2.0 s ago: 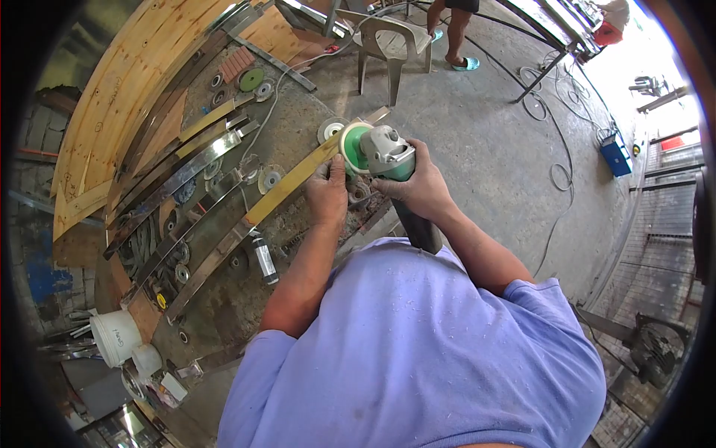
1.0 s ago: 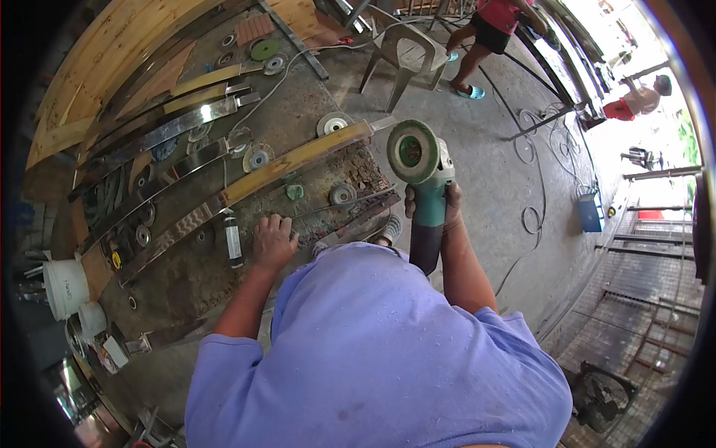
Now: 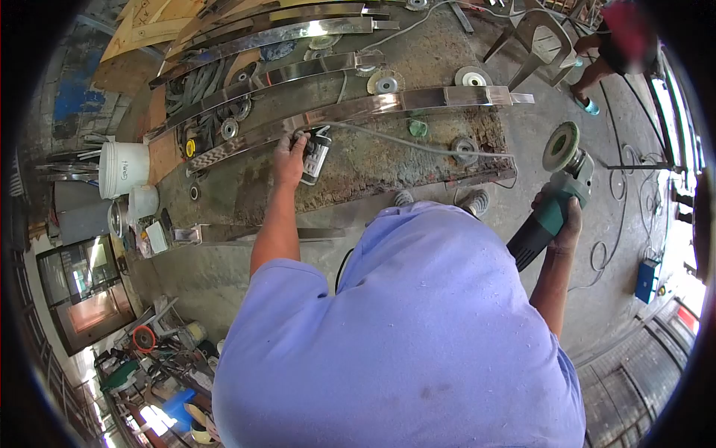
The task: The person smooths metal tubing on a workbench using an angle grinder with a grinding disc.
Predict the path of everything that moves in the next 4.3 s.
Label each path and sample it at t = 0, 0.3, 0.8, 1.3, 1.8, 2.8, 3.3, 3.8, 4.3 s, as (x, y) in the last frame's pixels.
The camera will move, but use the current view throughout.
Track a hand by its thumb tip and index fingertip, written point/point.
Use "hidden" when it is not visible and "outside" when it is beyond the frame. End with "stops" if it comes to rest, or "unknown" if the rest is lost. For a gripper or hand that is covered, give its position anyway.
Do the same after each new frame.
green angle grinder: (556, 199) (556, 194) (559, 187) (576, 165) (571, 149) (552, 123) (538, 118) (541, 124) (535, 129)
long curved steel tube: (330, 114) (330, 114) (330, 114) (330, 114) (330, 114) (379, 142) (380, 139) (381, 137) (366, 136)
grey power cord with plug: (392, 138) (396, 157) (397, 168) (405, 162) (448, 166) stops
left hand: (302, 136)/(302, 133) (304, 153)/(299, 151) (302, 157)/(298, 154) (311, 149)/(300, 152) (430, 97)/(419, 73) (467, 125)/(461, 102) stops
right hand: (573, 198)/(551, 180) (561, 186)/(555, 177) (562, 173)/(566, 169) (567, 154)/(595, 153) (562, 145)/(584, 127) (541, 123)/(564, 105) (531, 125)/(550, 101) (531, 128)/(557, 109) (522, 131)/(553, 121)

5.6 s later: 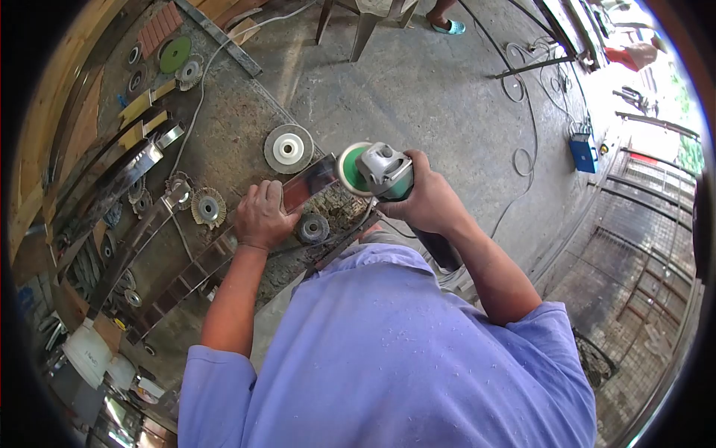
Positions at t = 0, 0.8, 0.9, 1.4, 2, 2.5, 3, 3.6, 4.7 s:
green angle grinder: (403, 193) (396, 171) (388, 172) (376, 184) (370, 171) (382, 220) (365, 199) (420, 224) (391, 166)
long curved steel tube: (237, 235) (239, 234) (237, 235) (232, 243) (234, 245) (234, 242) (229, 250) (229, 249) (232, 243)
right hand: (385, 207)/(409, 156) (392, 192)/(411, 141) (384, 193)/(404, 140) (362, 201)/(395, 156) (360, 193)/(387, 148) (375, 241)/(392, 185) (362, 227)/(365, 170) (403, 243)/(425, 184) (383, 188)/(408, 143)

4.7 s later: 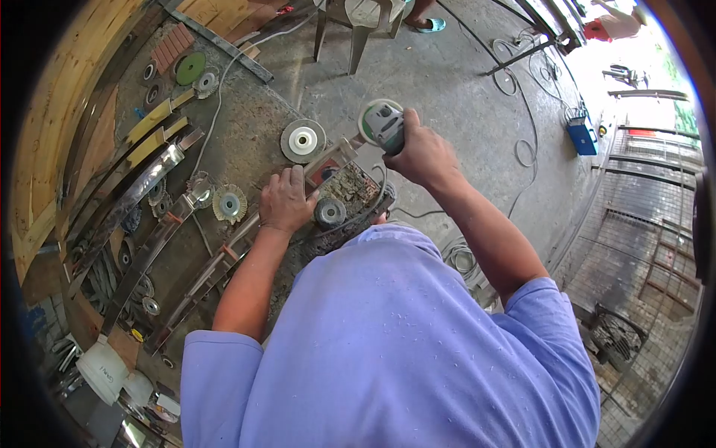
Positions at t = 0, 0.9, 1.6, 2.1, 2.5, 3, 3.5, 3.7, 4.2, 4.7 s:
green angle grinder: (397, 140) (387, 144) (411, 137) (460, 173) (475, 168) (423, 181) (434, 215) (438, 219) (369, 200) (372, 188)
long curved steel tube: (255, 224) (252, 230) (260, 225) (266, 233) (221, 272) stops
green polishing compound block: hidden hidden hidden hidden (284, 229) (284, 229) (284, 220) (283, 215) (271, 192) (291, 170)
grey power cord with plug: (328, 233) (328, 233) (328, 233) (328, 233) (328, 233) (296, 250) (318, 273) stops
left hand: (314, 195)/(297, 168) (312, 195)/(296, 168) (313, 195)/(298, 169) (312, 191)/(296, 167) (272, 305)/(261, 303) (256, 281)/(251, 283) (299, 231)/(286, 225) (295, 227)/(286, 218) (261, 199)/(267, 183) (305, 175)/(292, 162)
right hand: (392, 160)/(409, 120) (376, 160)/(403, 122) (399, 154)/(425, 126) (466, 152)/(456, 139) (500, 160)/(466, 142) (454, 175)/(404, 152) (459, 216)/(423, 182) (452, 227)/(429, 183) (346, 227)/(382, 154) (346, 211)/(384, 145)

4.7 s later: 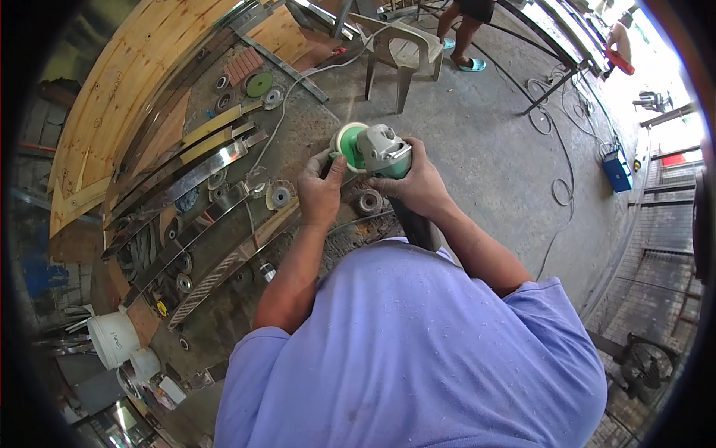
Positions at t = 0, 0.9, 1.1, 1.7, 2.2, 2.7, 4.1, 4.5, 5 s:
green angle grinder: (396, 171) (417, 175) (426, 175) (415, 194) (426, 189) (441, 189) (411, 155) (418, 173) (416, 139)
long curved steel tube: (271, 227) (271, 227) (271, 227) (271, 227) (271, 227) (271, 227) (284, 222) (292, 212) (288, 213)
green polishing compound block: (335, 158) (344, 213) stops
grey power cord with plug: (352, 223) (352, 223) (352, 223) (304, 242) (339, 263) (359, 240) stops
white and black extension socket: (268, 272) (268, 272) (268, 272) (263, 288) (267, 287) (277, 293) stops
left hand: (344, 156)/(336, 152) (327, 250)/(317, 239) (306, 264)/(303, 258) (245, 278)/(246, 276) (260, 288)/(256, 288) (261, 232)/(253, 216) (334, 200)/(320, 179) stops
right hand: (373, 184)/(407, 141) (436, 161)/(403, 158) (445, 160)/(411, 159) (426, 183)/(403, 175) (413, 174)/(429, 156) (424, 199)/(443, 155) (407, 170)/(403, 132) (412, 187)/(417, 147) (408, 155)/(422, 116)

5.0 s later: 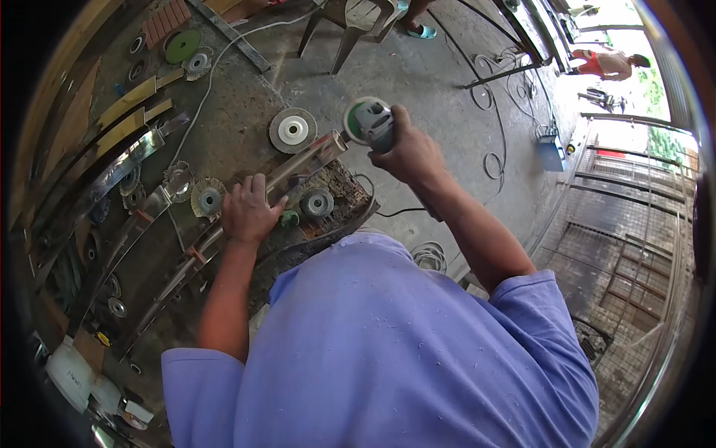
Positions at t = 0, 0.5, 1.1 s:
green angle grinder: (387, 140) (436, 175) (443, 184)
left hand: (281, 201)/(260, 180) (292, 208)/(271, 193) (305, 196)/(287, 172)
right hand: (376, 160)/(397, 111) (418, 180)/(451, 150) (454, 168)/(423, 175)

